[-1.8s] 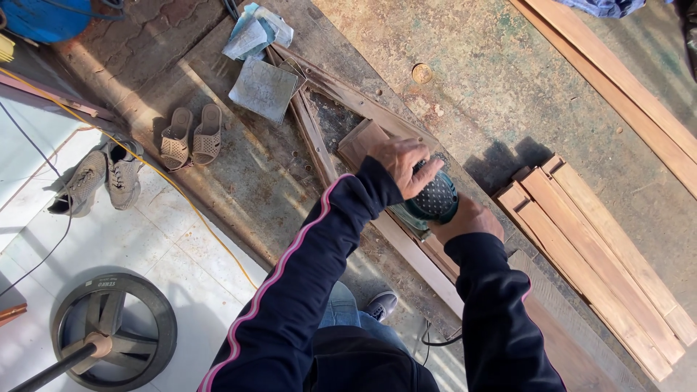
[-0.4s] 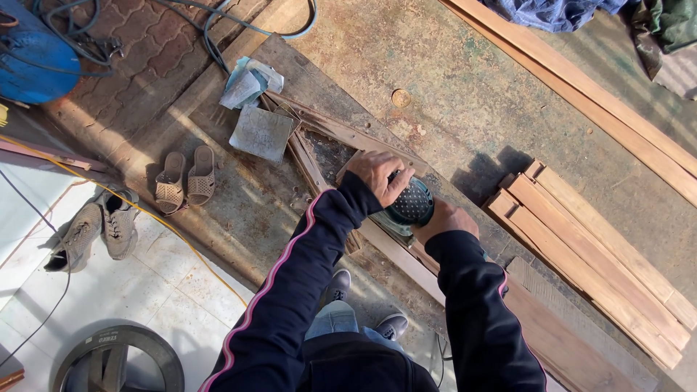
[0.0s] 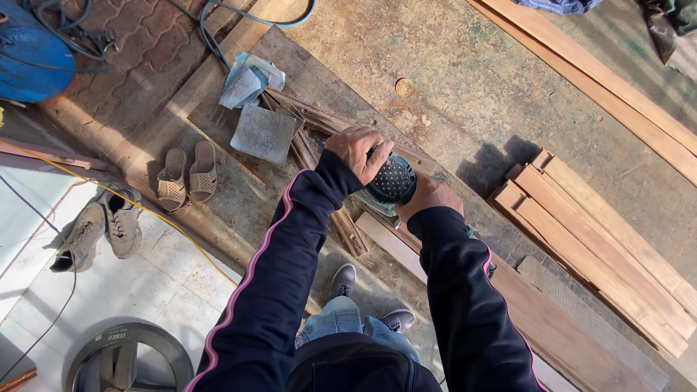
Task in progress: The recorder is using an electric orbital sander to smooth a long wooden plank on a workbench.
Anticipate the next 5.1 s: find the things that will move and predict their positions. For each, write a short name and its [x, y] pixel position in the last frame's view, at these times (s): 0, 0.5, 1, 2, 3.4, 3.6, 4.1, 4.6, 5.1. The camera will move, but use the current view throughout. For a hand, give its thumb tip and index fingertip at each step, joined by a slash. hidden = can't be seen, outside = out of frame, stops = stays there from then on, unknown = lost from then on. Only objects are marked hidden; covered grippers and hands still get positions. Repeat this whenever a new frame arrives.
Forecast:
dark green electric orbital sander: [388, 183] [421, 200] [463, 243] [463, 235] outside outside outside outside [586, 362]
left hand: [391, 145]/[378, 148] [429, 164]/[410, 169] [478, 212]/[459, 211] [478, 203]/[471, 203] outside outside outside outside outside/[619, 348]
right hand: [398, 208]/[410, 186] [425, 226]/[441, 206] [464, 270]/[479, 249] [473, 259]/[474, 247] outside outside outside outside [590, 379]/[594, 357]

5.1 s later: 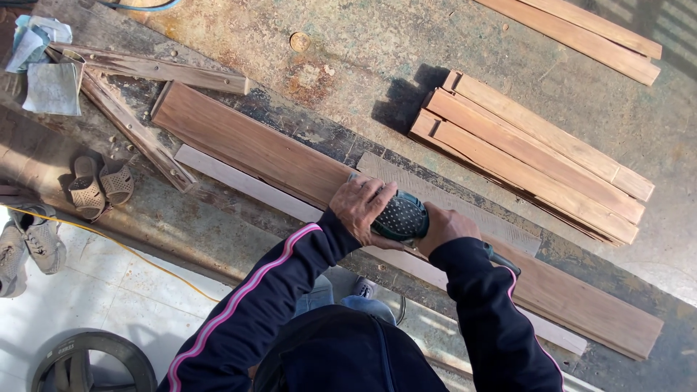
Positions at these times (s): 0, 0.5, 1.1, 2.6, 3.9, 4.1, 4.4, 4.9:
dark green electric orbital sander: [396, 216] [403, 224] [445, 246] [428, 228] [627, 316] [626, 318] [594, 304] [519, 267]
left hand: [402, 248]/[394, 184] [409, 256]/[401, 191] [448, 283]/[448, 216] [438, 257]/[436, 199] [631, 356]/[650, 294] [632, 358]/[648, 296] [619, 339]/[603, 284] [539, 257]/[515, 238]
right hand: [417, 236]/[423, 217] [420, 247]/[428, 224] [458, 272]/[466, 245] [442, 250]/[449, 229] [626, 343]/[639, 323] [624, 342]/[639, 323] [591, 329]/[605, 311] [520, 289]/[534, 272]

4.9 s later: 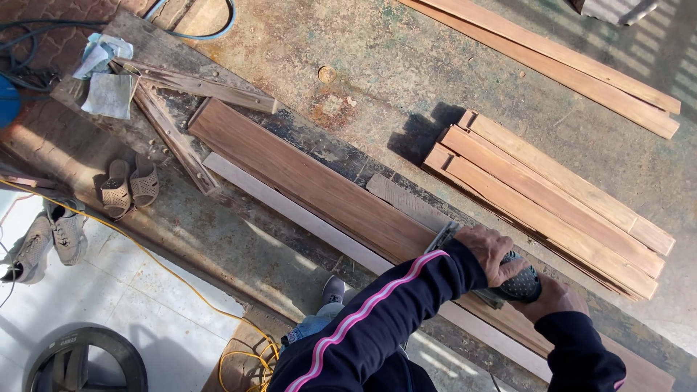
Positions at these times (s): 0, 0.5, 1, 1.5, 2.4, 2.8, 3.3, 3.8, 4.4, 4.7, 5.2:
dark green electric orbital sander: [509, 278] [424, 229] [360, 195] [429, 231] [437, 237] [357, 181] [327, 170] [351, 187] [407, 214] [408, 218] [373, 193]
left hand: [525, 264]/[504, 246] [424, 201]/[412, 200] [355, 162]/[348, 165] [428, 198]/[418, 202] [435, 206]/[427, 206] [349, 149]/[344, 155] [318, 136]/[315, 139] [343, 152]/[339, 155] [401, 181]/[394, 185] [402, 185]/[394, 189] [367, 160]/[359, 164]
right hand: [510, 303]/[526, 287] [432, 250]/[445, 232] [375, 218]/[382, 196] [436, 256]/[451, 238] [445, 261]/[460, 245] [365, 206]/[380, 188] [339, 195]/[351, 175] [361, 212]/[375, 192] [415, 242]/[430, 225] [417, 244]/[432, 227] [382, 218]/[396, 199]

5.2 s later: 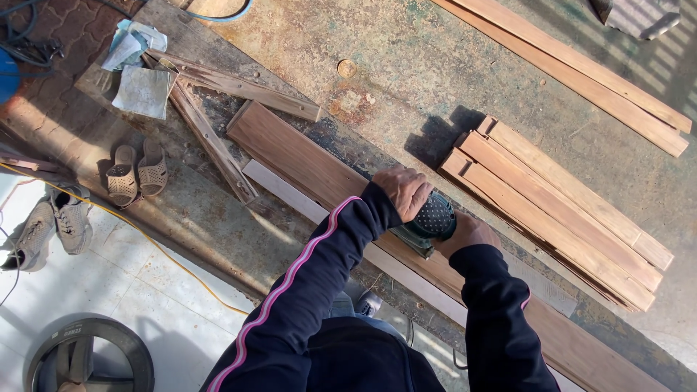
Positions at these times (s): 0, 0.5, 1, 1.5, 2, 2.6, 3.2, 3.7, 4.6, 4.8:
dark green electric orbital sander: [429, 219] [444, 235] [415, 213] [380, 198] [339, 176] [298, 169] [557, 352] outside outside outside
left hand: [432, 187]/[419, 189] [446, 203]/[435, 204] [413, 182]/[403, 185] [375, 165]/[367, 168] [329, 141]/[326, 142] [289, 132]/[291, 141] [566, 337]/[559, 327] outside outside outside
right hand: [433, 244]/[446, 224] [446, 258]/[459, 238] [420, 238]/[432, 216] [388, 225]/[399, 202] [348, 199]/[359, 178] [327, 185]/[328, 182] [569, 381]/[565, 350] outside outside outside

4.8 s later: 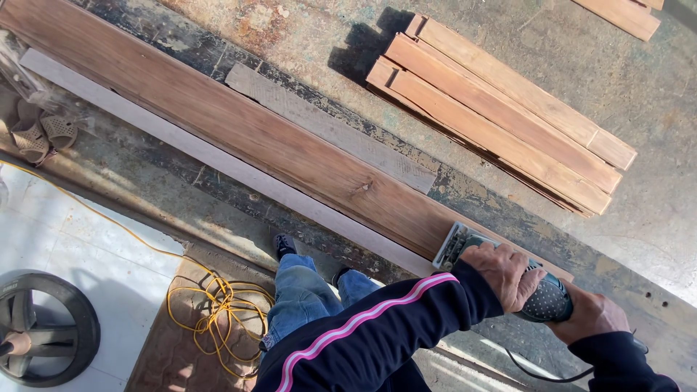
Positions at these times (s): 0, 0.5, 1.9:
dark green electric orbital sander: [534, 290] [490, 275] [393, 224]
left hand: [541, 276]/[517, 263] [493, 257]/[475, 248] [384, 198]/[373, 202]
right hand: [540, 317]/[548, 286] [498, 301]/[509, 269] [412, 251]/[420, 227]

